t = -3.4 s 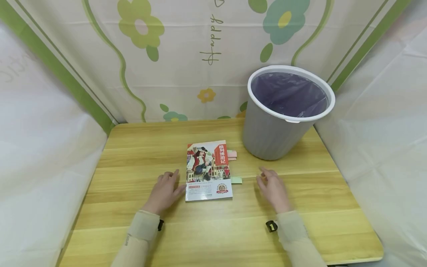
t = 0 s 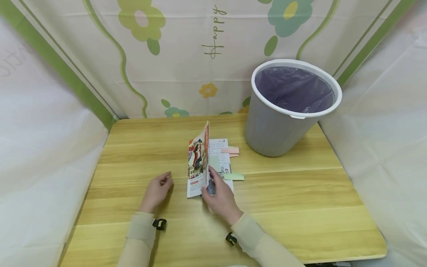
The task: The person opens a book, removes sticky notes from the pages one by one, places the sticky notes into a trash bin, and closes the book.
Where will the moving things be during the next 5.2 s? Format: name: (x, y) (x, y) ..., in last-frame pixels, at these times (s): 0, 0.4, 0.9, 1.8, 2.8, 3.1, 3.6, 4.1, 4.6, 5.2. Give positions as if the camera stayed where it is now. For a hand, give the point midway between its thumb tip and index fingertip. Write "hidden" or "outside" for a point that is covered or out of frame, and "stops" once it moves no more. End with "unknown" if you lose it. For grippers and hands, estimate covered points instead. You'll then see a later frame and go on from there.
illustrated paperback book: (207, 166) (203, 165) (193, 166) (192, 168) (192, 168) (191, 168) (192, 168) (192, 168) hidden hidden
left hand: (170, 177) (153, 171) (138, 163) (170, 159) (184, 161) (184, 162) (190, 165) (193, 167) unknown
right hand: (205, 178) (189, 183) (180, 190) (180, 193) (192, 180) (207, 169) (211, 170) (203, 171) stops

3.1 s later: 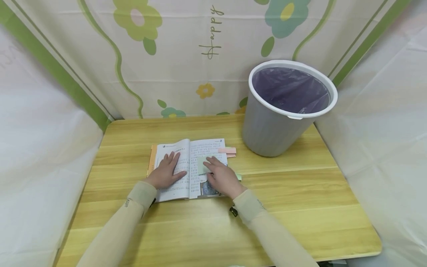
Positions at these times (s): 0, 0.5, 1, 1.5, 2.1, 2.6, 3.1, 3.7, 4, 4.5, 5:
left hand: (181, 163) (187, 166) (190, 168) unknown

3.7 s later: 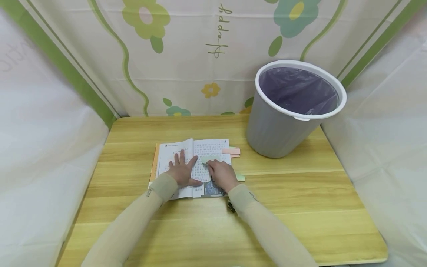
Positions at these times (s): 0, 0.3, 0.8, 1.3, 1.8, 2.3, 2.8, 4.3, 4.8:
pale green square sticky note: (209, 160) (210, 159) (210, 159) (211, 159) (212, 158) (216, 153) (220, 151) (315, 86) (318, 76)
right hand: (207, 166) (207, 165) (209, 163) (211, 161) (213, 158) (218, 153) (224, 150) (333, 84) (334, 72)

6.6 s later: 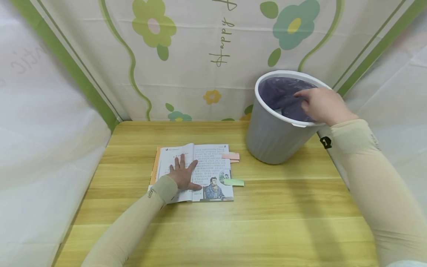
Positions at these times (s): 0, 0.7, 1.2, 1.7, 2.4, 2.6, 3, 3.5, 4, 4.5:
right hand: (302, 97) (312, 93) (291, 134) (274, 152) (254, 170) (253, 172) (250, 169) (242, 162) (231, 160) (228, 159)

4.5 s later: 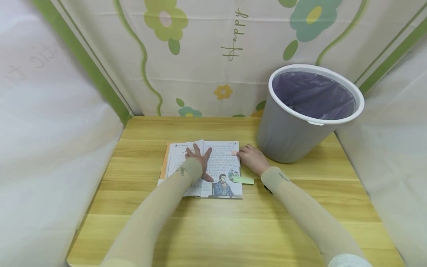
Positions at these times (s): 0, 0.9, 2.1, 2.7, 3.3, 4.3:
pink sticky note strip: (236, 153) (236, 153) (233, 135) (235, 120) (254, 102) (298, 91)
right hand: (238, 156) (238, 155) (237, 137) (243, 121) (264, 101) (306, 91)

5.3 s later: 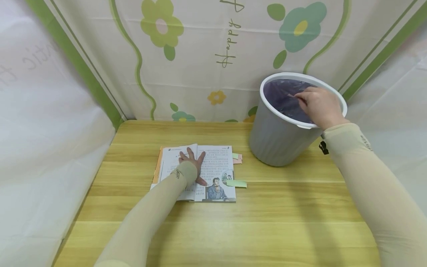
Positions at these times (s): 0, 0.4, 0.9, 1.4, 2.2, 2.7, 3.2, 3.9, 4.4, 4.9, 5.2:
right hand: (299, 98) (297, 100) (297, 99) (302, 95) (304, 85) (291, 93) (280, 103) (264, 123) (256, 138) (250, 152) (245, 164)

